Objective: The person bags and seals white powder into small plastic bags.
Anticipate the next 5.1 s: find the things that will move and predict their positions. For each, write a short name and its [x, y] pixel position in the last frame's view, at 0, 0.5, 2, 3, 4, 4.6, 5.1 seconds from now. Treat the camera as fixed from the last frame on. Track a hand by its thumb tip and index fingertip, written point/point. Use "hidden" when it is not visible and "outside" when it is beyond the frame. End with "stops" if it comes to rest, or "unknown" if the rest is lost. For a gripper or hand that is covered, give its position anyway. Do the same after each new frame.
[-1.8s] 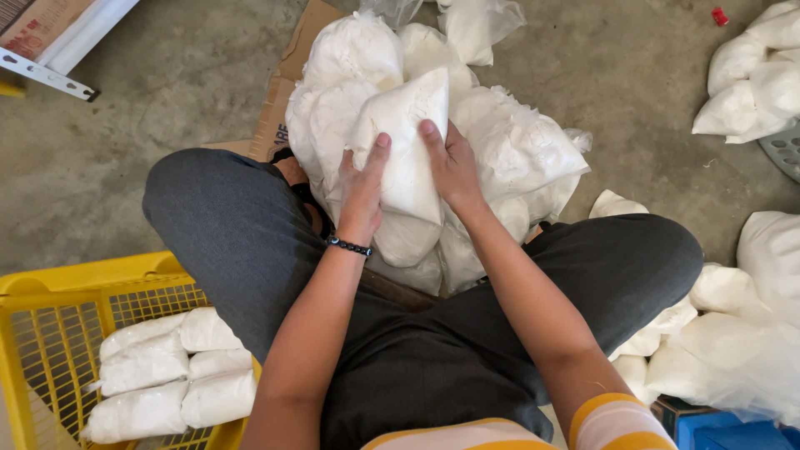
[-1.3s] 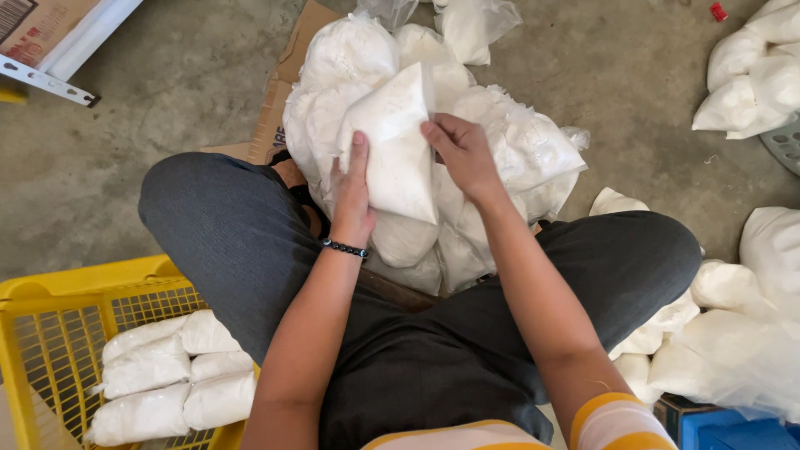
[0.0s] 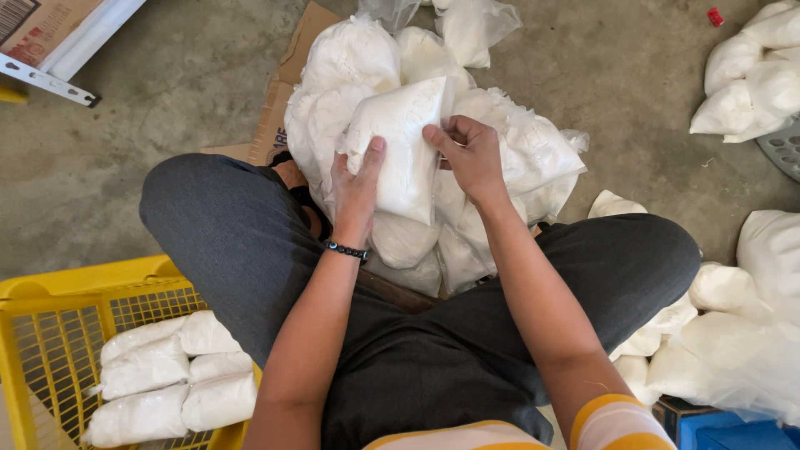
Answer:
knotted bag of white powder: [400, 148] [422, 172] [419, 165] [349, 47] [369, 34] stops
left hand: [380, 141]/[365, 127] [394, 150]/[384, 150] [388, 141]/[381, 143] [338, 51]/[295, 36] [441, 77]/[428, 65] [411, 108]/[403, 104] [412, 50]/[403, 44]
right hand: [429, 129]/[430, 134] [436, 119]/[434, 112] [432, 138]/[433, 130] [373, 70]/[390, 32] [502, 89]/[500, 84] [464, 99]/[442, 90] [472, 50]/[471, 23]

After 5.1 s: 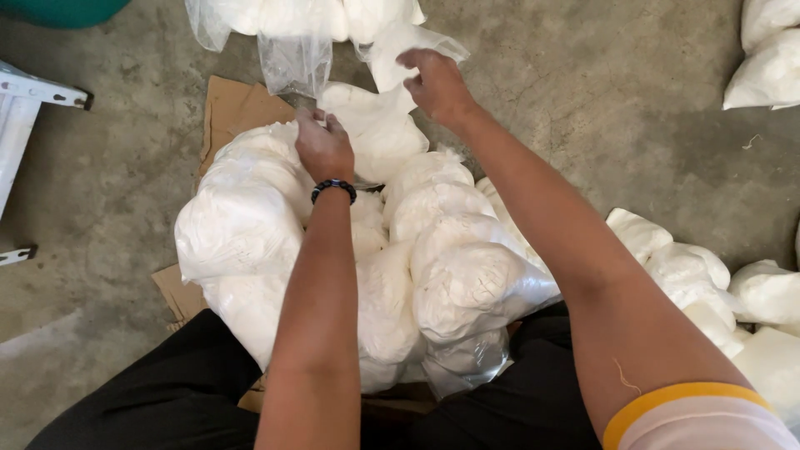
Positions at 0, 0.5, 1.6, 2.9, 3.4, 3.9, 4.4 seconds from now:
clear plastic bag of white powder: [372, 131] [363, 141] [322, 315] [321, 282] [332, 285] [344, 299] [350, 283]
left hand: [331, 118]/[319, 115] [325, 116]/[331, 114] [191, 247]/[213, 245] [271, 260]/[295, 234] [270, 254]/[293, 236] [330, 301]/[319, 245] [383, 298]/[318, 245]
right hand: [404, 91]/[396, 58] [397, 142]/[379, 103] [391, 209]/[399, 210] [356, 277]/[358, 246] [353, 261]/[350, 257] [345, 285]/[339, 263] [331, 275]/[348, 267]

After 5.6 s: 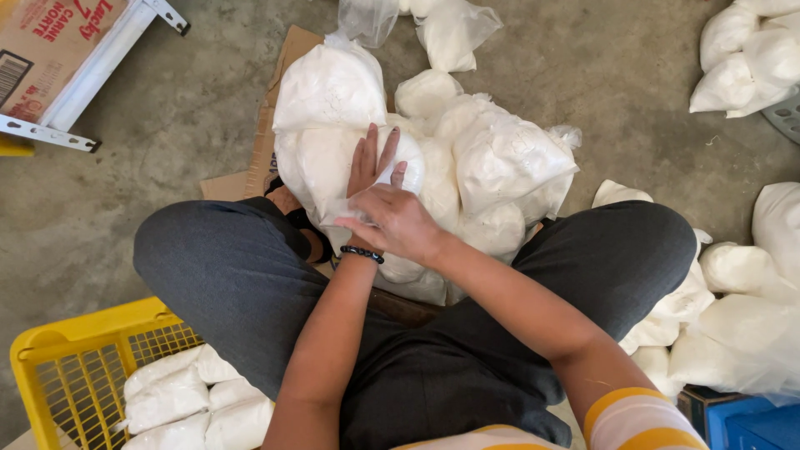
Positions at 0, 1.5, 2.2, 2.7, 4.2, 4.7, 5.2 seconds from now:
clear plastic bag of white powder: [399, 169] [356, 143] [398, 164] [406, 169] [382, 192] [392, 192] [394, 179]
left hand: [405, 165]/[393, 129] [284, 131]/[313, 101] [330, 138]/[368, 113] [344, 141]/[382, 118] [361, 142]/[371, 145] [364, 149]/[371, 135] [415, 207]/[384, 168]
right hand: [341, 222]/[355, 208] [388, 210]/[380, 208] [426, 144]/[409, 134] [454, 121]/[441, 118] [380, 206]/[376, 179] [386, 200]/[385, 181] [388, 191]/[395, 173]

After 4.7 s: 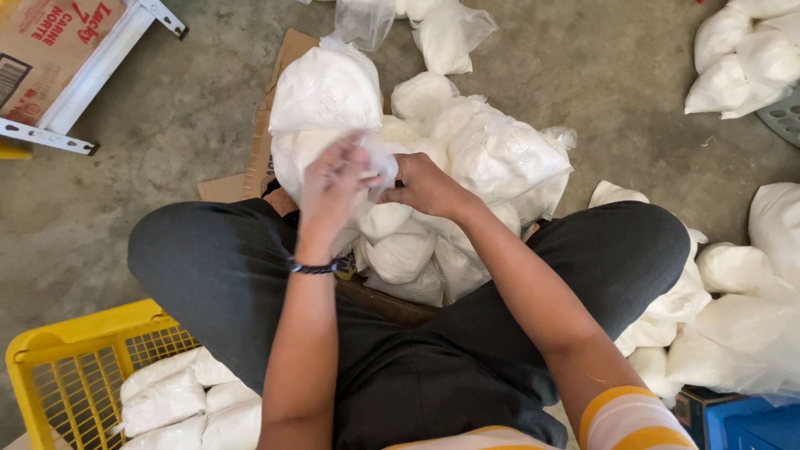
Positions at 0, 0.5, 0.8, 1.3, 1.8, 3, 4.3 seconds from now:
clear plastic bag of white powder: [385, 194] [388, 181] [393, 168] [393, 172] [395, 173] [393, 186] [388, 173]
left hand: [357, 151]/[364, 138] [408, 208]/[378, 170] [395, 192]/[376, 155] [398, 183]/[378, 147] [401, 174]/[386, 142] [393, 171]/[389, 149] [399, 180]/[385, 156]
right hand: [380, 201]/[379, 183] [381, 193]/[389, 175] [376, 221]/[365, 204] [372, 243]/[361, 227] [361, 244]/[354, 231] [395, 166]/[394, 158] [384, 202]/[368, 184]

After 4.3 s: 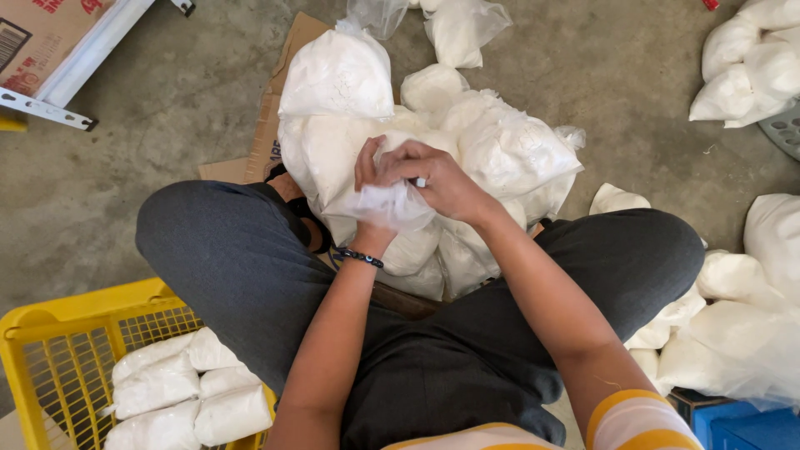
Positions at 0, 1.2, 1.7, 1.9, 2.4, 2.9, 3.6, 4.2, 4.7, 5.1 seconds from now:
left hand: [409, 177]/[397, 152] [404, 180]/[397, 166] [399, 174]/[393, 172] [396, 173]/[390, 171] [395, 180]/[393, 180] [405, 172]/[401, 175] [409, 181]/[403, 172] [419, 186]/[420, 175] [397, 169]/[397, 163] [393, 170]/[397, 160]
right hand: [395, 198]/[380, 179] [417, 147]/[421, 150] [474, 116]/[467, 103] [418, 180]/[393, 156] [419, 186]/[422, 192] [376, 207]/[366, 210] [449, 189]/[442, 181] [396, 163]/[390, 153] [410, 162]/[411, 158] [409, 160]/[412, 162]

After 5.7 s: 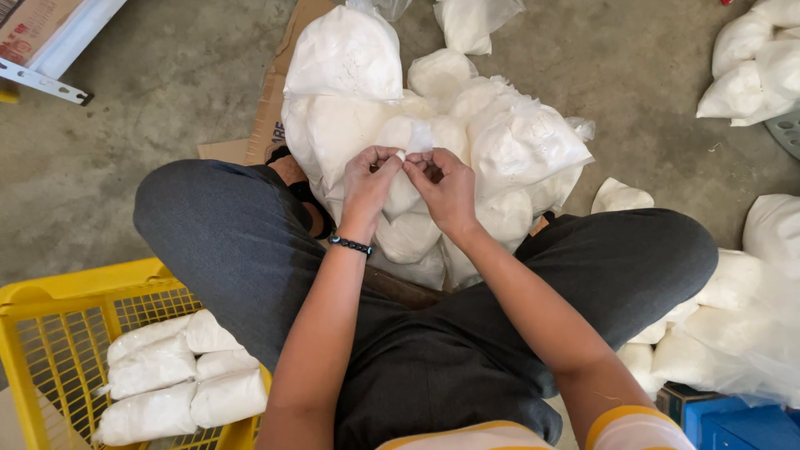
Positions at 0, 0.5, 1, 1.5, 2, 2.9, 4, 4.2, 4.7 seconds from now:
clear plastic bag of white powder: [402, 165] [403, 164] [404, 167] [403, 165] [403, 163] [393, 160] [415, 152] [406, 151] [408, 152]
left hand: [398, 157]/[401, 153] [402, 162]/[399, 158] [400, 161]/[402, 159] [399, 162]/[400, 164] [410, 169]/[407, 150] [385, 153]/[390, 146] [392, 157]/[375, 141] [378, 154]/[370, 137] [371, 151]/[377, 134]
right hand: [407, 166]/[415, 163] [413, 162]/[418, 160] [411, 163]/[413, 155] [410, 168]/[412, 160] [418, 168]/[413, 154] [450, 145]/[459, 122] [419, 168]/[436, 135] [427, 176]/[429, 131] [430, 175]/[435, 133]

